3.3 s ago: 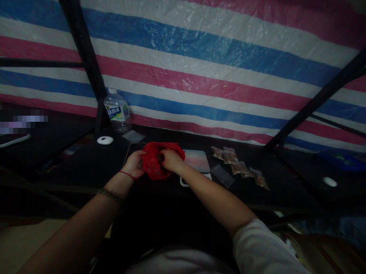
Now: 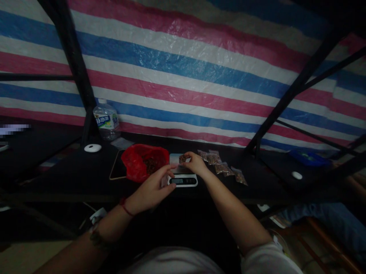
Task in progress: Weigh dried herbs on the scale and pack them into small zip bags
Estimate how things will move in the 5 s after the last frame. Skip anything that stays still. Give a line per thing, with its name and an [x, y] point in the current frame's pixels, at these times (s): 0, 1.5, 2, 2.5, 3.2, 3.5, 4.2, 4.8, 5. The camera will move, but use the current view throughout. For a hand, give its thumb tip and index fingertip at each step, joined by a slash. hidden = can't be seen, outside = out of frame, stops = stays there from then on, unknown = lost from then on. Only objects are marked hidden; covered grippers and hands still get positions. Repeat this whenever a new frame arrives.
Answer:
small clear zip bag: [166, 180] [147, 187] [161, 195] [167, 194] [171, 216] [171, 211] [169, 198] [176, 198] [178, 194]
left hand: [174, 185]/[177, 167] [147, 189]/[147, 191] [166, 200]/[171, 179] [171, 201]/[172, 185] [169, 224]/[180, 211] unknown
right hand: [182, 165]/[182, 158] [151, 172]/[148, 171] [151, 172]/[149, 168] [154, 170]/[151, 170] [154, 164]/[150, 163] [152, 164]/[148, 165] [174, 198]/[171, 202] [185, 198]/[172, 194] [185, 194]/[175, 197]

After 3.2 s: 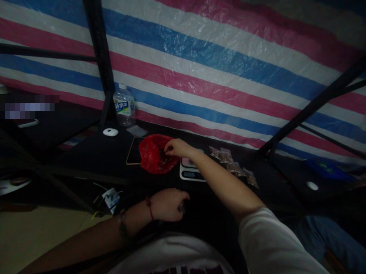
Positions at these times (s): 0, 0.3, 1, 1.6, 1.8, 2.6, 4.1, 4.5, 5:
small clear plastic scoop: [195, 156] [195, 156] [195, 156] [195, 156] [195, 156] [196, 156] [203, 165] [199, 168] [196, 174]
small clear zip bag: [182, 206] [182, 201] [182, 189] [190, 191] [191, 187] [177, 175] [179, 176] stops
right hand: [167, 154]/[164, 154] [166, 155]/[162, 154] [188, 190]/[184, 193] [198, 191]/[186, 186] [199, 188]/[189, 189] [195, 158]/[198, 148] [199, 172]/[201, 158] [196, 177]/[198, 163] [194, 183]/[192, 173]

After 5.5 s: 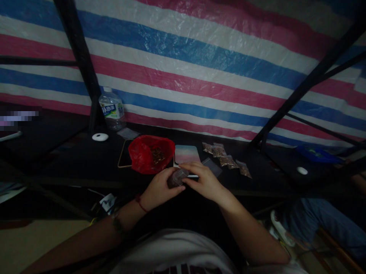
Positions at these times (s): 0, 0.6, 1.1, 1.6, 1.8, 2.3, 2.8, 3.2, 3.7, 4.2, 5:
small clear plastic scoop: [183, 174] [193, 159] [190, 156] stops
small clear zip bag: [175, 179] [168, 173] [161, 177] [185, 185] [184, 178] [188, 168] [187, 178] [182, 177] [182, 178] [182, 179] [182, 184]
left hand: [183, 188]/[181, 171] [176, 176]/[175, 166] [165, 170]/[174, 164] [176, 188]/[185, 176] [181, 184]/[183, 173] [177, 178]/[179, 168] [173, 170]/[173, 168] [173, 170]/[172, 170] [172, 170]/[171, 171] [174, 174]/[175, 175] [176, 179]/[176, 180]
right hand: [184, 180]/[177, 168] [192, 164]/[186, 150] [189, 156]/[189, 144] [185, 175]/[185, 176] [188, 169]/[187, 168] [190, 163]/[189, 165] [188, 165]/[187, 169] [183, 170]/[184, 170] [183, 171]/[183, 171] [180, 175]/[180, 176] [179, 179]/[178, 181]

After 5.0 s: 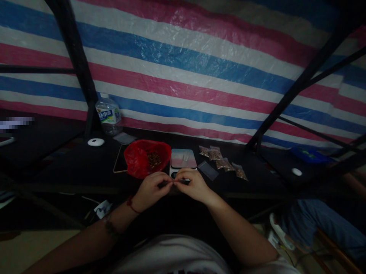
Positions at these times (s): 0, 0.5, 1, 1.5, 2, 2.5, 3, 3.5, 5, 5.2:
small clear zip bag: [173, 186] [178, 181] [230, 156] [231, 169] stops
small clear zip bag: [208, 170] [208, 170] [208, 170] [208, 170] [205, 170] [194, 180] [179, 178] [175, 186] [163, 181] [149, 164]
left hand: [172, 183]/[172, 184] [168, 179]/[169, 179] [166, 175]/[167, 182] [168, 177]/[168, 184] [169, 177]/[168, 185] [175, 180]/[176, 184] [177, 183]/[174, 187] [176, 184]/[176, 190] [169, 186]/[172, 171] [156, 168]/[155, 155]
right hand: [175, 183]/[173, 185] [183, 175]/[184, 176] [235, 146]/[234, 148] [234, 162]/[234, 161] [206, 172]/[207, 165] [198, 180]/[193, 171] [185, 177]/[185, 176] [177, 186]/[173, 191] [184, 167]/[182, 162] [188, 158]/[192, 146]

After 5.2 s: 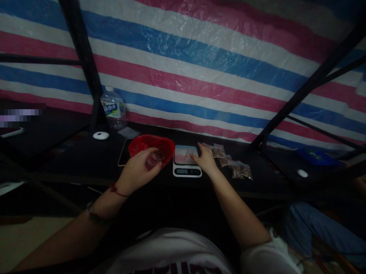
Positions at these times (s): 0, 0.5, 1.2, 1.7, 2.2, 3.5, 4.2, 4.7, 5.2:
red plastic bag of herbs: [151, 148] [151, 148] [154, 150] [151, 153] [153, 153] [157, 154] [156, 153] [154, 142] [154, 142]
small clear plastic scoop: [189, 155] [169, 155] [157, 153] [160, 153] [156, 152] [156, 150] [158, 148] [163, 149] [177, 144]
small clear zip bag: [154, 158] [122, 133] hidden hidden hidden hidden hidden [128, 132] [146, 150]
left hand: [160, 163]/[159, 150] [129, 134]/[129, 136] [152, 134]/[152, 138] [145, 134]/[145, 136] [148, 154]/[150, 150] [152, 153]/[153, 148] [148, 151]/[149, 144] [138, 134]/[132, 127] [159, 148]/[158, 141]
right hand: [191, 154]/[196, 143] [166, 158]/[167, 149] [157, 157]/[158, 155] [165, 154]/[163, 150] [159, 154]/[155, 152] [156, 155]/[154, 151] [158, 153]/[157, 148] [163, 154]/[163, 146] [175, 149]/[172, 141]

